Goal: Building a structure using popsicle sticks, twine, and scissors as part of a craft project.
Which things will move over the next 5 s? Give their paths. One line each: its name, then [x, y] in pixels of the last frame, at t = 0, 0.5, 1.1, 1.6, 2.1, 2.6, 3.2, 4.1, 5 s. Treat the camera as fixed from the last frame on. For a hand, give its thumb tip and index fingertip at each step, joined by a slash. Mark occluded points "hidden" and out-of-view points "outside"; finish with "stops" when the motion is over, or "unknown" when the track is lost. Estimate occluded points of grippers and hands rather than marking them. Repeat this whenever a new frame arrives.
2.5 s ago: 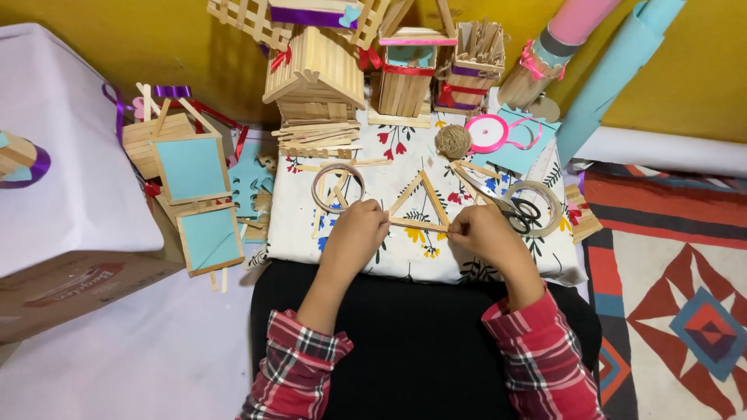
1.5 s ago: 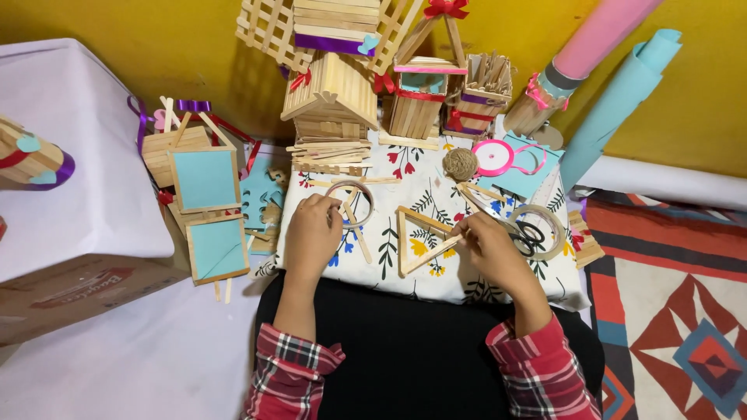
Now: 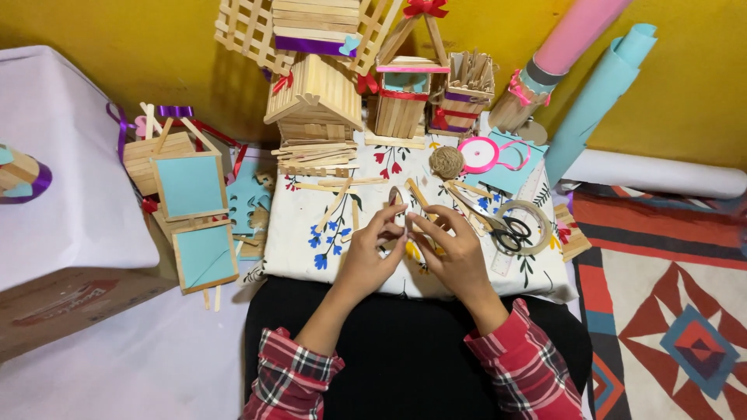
thin tape roll with reddish core: [397, 215] [391, 224] [376, 233] [378, 235] [380, 234] [392, 239] [344, 200] [330, 205] [330, 205]
black-handled scissors: [495, 225] [498, 225] [451, 239] [445, 243] [486, 220] [494, 222] stops
wooden popsicle stick: hidden hidden hidden hidden hidden [375, 219] [375, 219] [385, 193] [372, 213]
left hand: [404, 241]/[405, 205] [402, 235]/[404, 214] [389, 238]/[391, 214] [395, 243]/[398, 222] [394, 244]/[397, 220] [412, 258]/[426, 234] [364, 221]/[382, 202] [385, 227]/[376, 225] [400, 228]/[399, 231]
right hand: [412, 232]/[409, 213] [508, 242]/[513, 234] [476, 265]/[470, 244] [468, 262]/[463, 250] [495, 241]/[506, 229] [426, 238]/[428, 230] [424, 228]/[426, 230] [407, 246]/[435, 196] [431, 231]/[432, 225]

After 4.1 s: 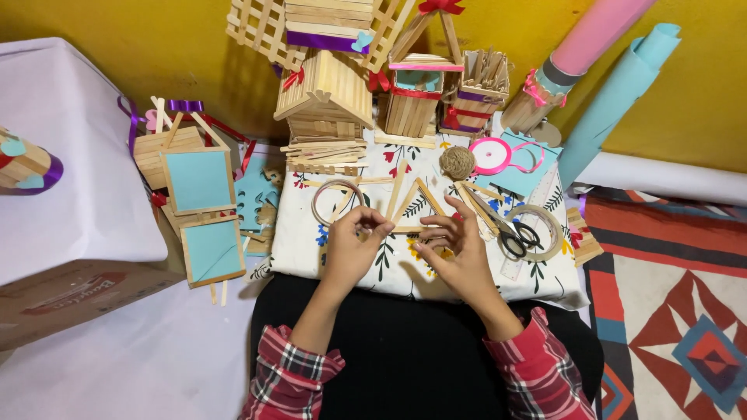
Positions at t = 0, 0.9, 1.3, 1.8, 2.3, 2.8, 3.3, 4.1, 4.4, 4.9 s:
wooden popsicle stick: [396, 192] [381, 213] [391, 217] [392, 217] [393, 217] [393, 217] [402, 225] [391, 214] stops
left hand: [394, 227]/[385, 224] [410, 229]/[409, 231] [416, 232]/[411, 233] [417, 232]/[414, 233] [418, 231]/[415, 233] [418, 233]/[415, 233] [426, 237]/[421, 236] [415, 231]/[410, 235] [422, 235]/[414, 236] [421, 231]/[416, 233]
right hand: [416, 247]/[446, 197] [441, 232]/[442, 226] [429, 243]/[430, 241] [430, 241]/[431, 241] [431, 241]/[433, 243] [430, 242]/[433, 242] [431, 244]/[439, 246] [427, 244]/[421, 238] [427, 239]/[423, 237] [432, 229]/[427, 235]

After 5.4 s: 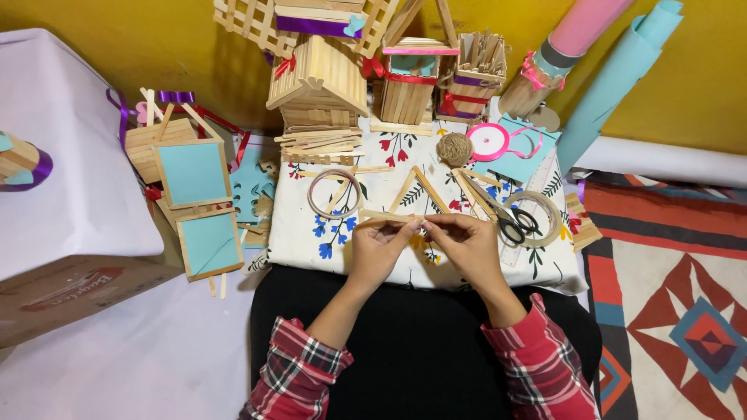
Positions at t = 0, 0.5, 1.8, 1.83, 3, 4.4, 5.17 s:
popsicle stick triangle frame: [417, 198] [417, 198] [417, 198] [417, 198] [417, 198] [425, 214] [426, 214]
wooden popsicle stick: [391, 217] [392, 216] [399, 220] [399, 220] [382, 206] [421, 208] [415, 219]
left hand: [421, 222]/[414, 222] [420, 225]/[415, 224] [425, 229]/[419, 227] [426, 230]/[420, 228] [400, 213]/[400, 209] [412, 232]/[402, 202] [430, 253]/[400, 207]
right hand: [424, 227]/[425, 216] [423, 226]/[424, 220] [427, 231]/[429, 224] [426, 231]/[429, 224] [475, 209]/[478, 208] [425, 214]/[426, 208] [419, 221]/[418, 214]

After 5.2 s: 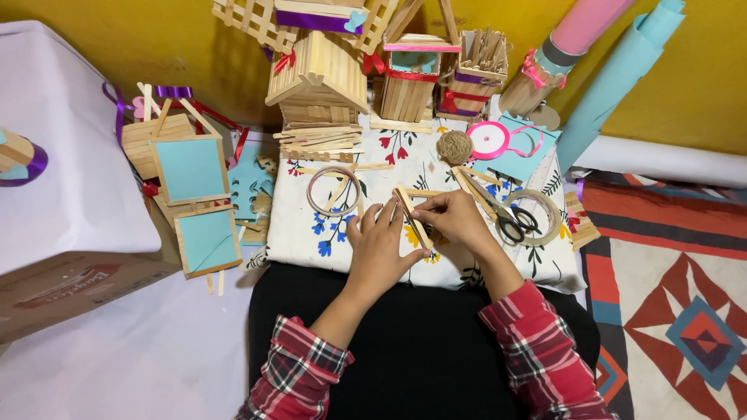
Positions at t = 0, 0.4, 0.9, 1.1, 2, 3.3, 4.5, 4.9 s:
left hand: [430, 252]/[400, 206] [431, 252]/[399, 204] [433, 251]/[401, 205] [433, 251]/[401, 206] [424, 245]/[403, 202] [413, 233]/[392, 195] [402, 221]/[391, 194] [389, 226]/[402, 194]
right hand: [418, 220]/[417, 213] [417, 221]/[416, 214] [417, 220]/[416, 214] [417, 221]/[416, 214] [437, 248]/[429, 235] [417, 205]/[407, 190] [426, 218]/[412, 197] [428, 251]/[430, 238]

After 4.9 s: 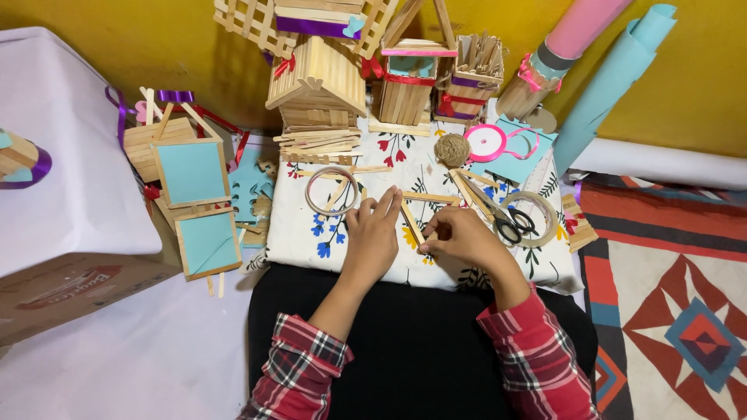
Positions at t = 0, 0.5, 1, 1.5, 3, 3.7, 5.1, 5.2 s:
thin tape roll with reddish core: [331, 191] [331, 191] [327, 191] [411, 209] [405, 225] [391, 221] [402, 228] [404, 229]
black-handled scissors: [502, 213] [502, 213] hidden hidden [500, 209] [472, 223] [514, 204] [513, 207]
left hand: [387, 227]/[400, 194] [384, 226]/[399, 193] [351, 217]/[344, 206] [421, 241]/[419, 231] [418, 232]/[417, 201] [401, 227]/[401, 201] [407, 238]/[411, 212] [408, 240]/[415, 211]
right hand: [427, 251]/[429, 238] [423, 250]/[427, 237] [429, 219]/[432, 217] [429, 214]/[426, 189] [515, 237]/[521, 228] [497, 249]/[490, 233] [528, 231]/[540, 221] [530, 234]/[540, 228]

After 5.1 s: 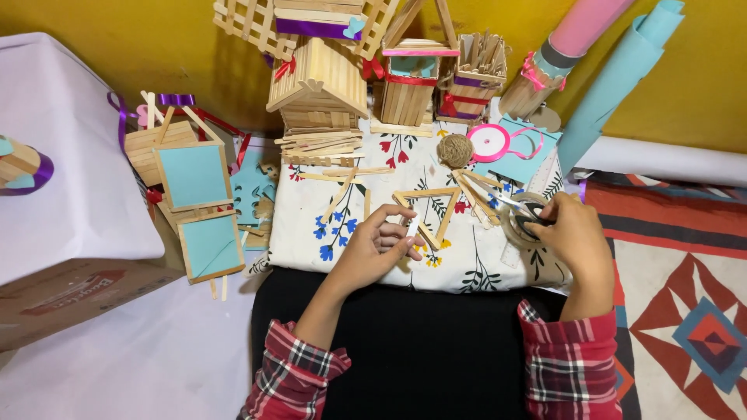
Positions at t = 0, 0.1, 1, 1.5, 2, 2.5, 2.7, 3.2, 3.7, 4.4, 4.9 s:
thin tape roll with reddish core: [404, 231] [406, 232] [368, 198] [322, 197] stops
wooden popsicle stick: [366, 208] [366, 208] [366, 208] [366, 208] [380, 202] [403, 207] [408, 209] [402, 211] [411, 225] stops
left hand: [409, 241]/[413, 215] [410, 243]/[417, 214] [384, 220]/[396, 181] [369, 228]/[357, 228] [381, 208]/[383, 211] [394, 212]/[392, 205] [371, 199]/[378, 203] [375, 209]/[380, 208] [411, 231]/[415, 225] stops
right hand: [531, 233]/[544, 223] [533, 236]/[543, 230] [432, 219]/[433, 220] [407, 240]/[410, 216] [410, 235]/[426, 196] [429, 226]/[445, 191] [439, 218]/[435, 197] [423, 227]/[427, 215] [422, 225]/[422, 227] [418, 227]/[420, 229] [418, 230]/[419, 230]

